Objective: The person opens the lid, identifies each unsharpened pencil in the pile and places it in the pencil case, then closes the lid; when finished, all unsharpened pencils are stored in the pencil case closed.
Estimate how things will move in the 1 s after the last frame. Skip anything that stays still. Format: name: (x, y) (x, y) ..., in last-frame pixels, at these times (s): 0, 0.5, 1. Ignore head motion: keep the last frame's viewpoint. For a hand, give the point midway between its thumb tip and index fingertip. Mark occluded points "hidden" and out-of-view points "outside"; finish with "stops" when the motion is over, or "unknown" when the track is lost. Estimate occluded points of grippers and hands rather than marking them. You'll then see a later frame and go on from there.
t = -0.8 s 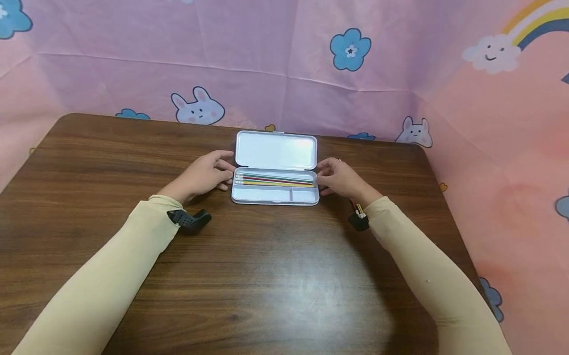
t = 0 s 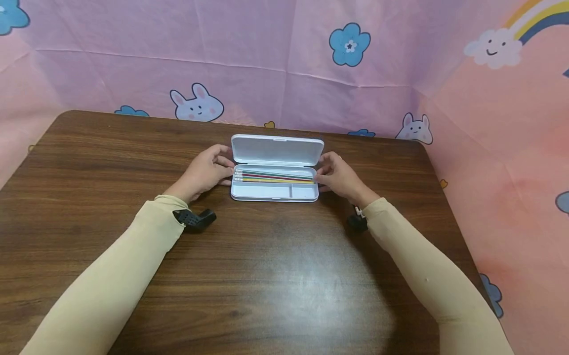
left hand: (226, 162) (227, 162) (230, 172)
right hand: (307, 170) (310, 172) (304, 183)

